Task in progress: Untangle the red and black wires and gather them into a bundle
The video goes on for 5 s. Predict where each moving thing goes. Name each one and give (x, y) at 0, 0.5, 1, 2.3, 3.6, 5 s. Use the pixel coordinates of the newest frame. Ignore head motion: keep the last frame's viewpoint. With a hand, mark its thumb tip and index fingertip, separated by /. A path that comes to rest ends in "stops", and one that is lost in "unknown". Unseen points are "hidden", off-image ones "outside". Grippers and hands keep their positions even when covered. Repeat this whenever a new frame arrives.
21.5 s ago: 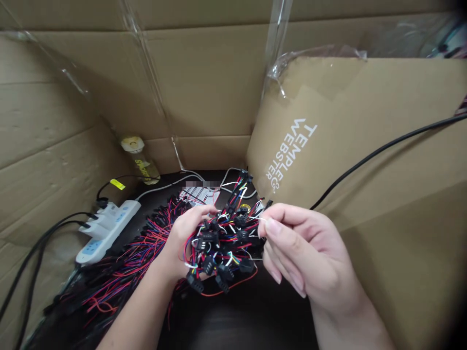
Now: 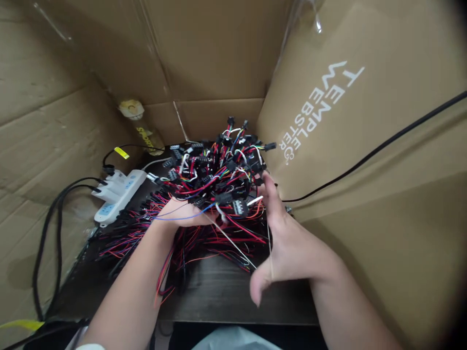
bundle of red and black wires: hidden hidden (257, 222) (246, 195) (188, 174) (200, 176)
thin rubber band: (252, 261) (271, 242) (280, 270) hidden hidden hidden
right hand: (253, 312)/(273, 172) (247, 283)/(264, 182) (263, 278)/(257, 221) (258, 231)/(284, 193) (219, 190)/(218, 162) (327, 172)/(295, 161)

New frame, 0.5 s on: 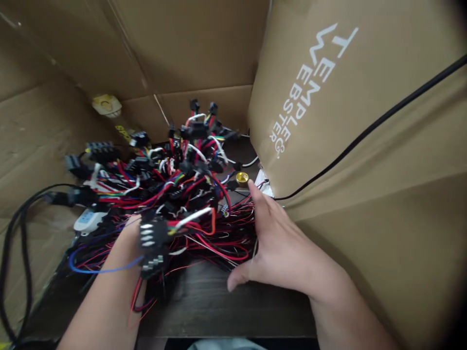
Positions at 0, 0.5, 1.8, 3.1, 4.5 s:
bundle of red and black wires: hidden (245, 224) (228, 196) (148, 177) (176, 176)
thin rubber band: (256, 248) (270, 276) hidden hidden hidden
right hand: (229, 296)/(249, 180) (251, 285)/(246, 222) (241, 236)/(267, 193) (152, 202)/(176, 161) (311, 167)/(276, 155)

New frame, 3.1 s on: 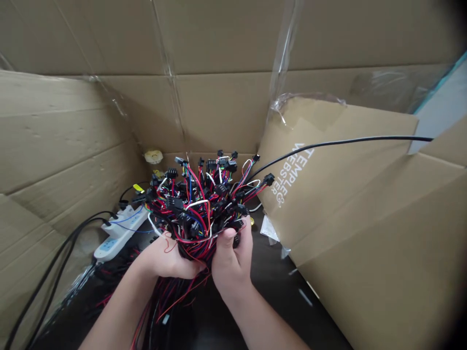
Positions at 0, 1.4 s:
left hand: (201, 258)/(203, 263) (219, 251)/(219, 256)
right hand: (227, 227)/(224, 206) (301, 218)/(280, 208)

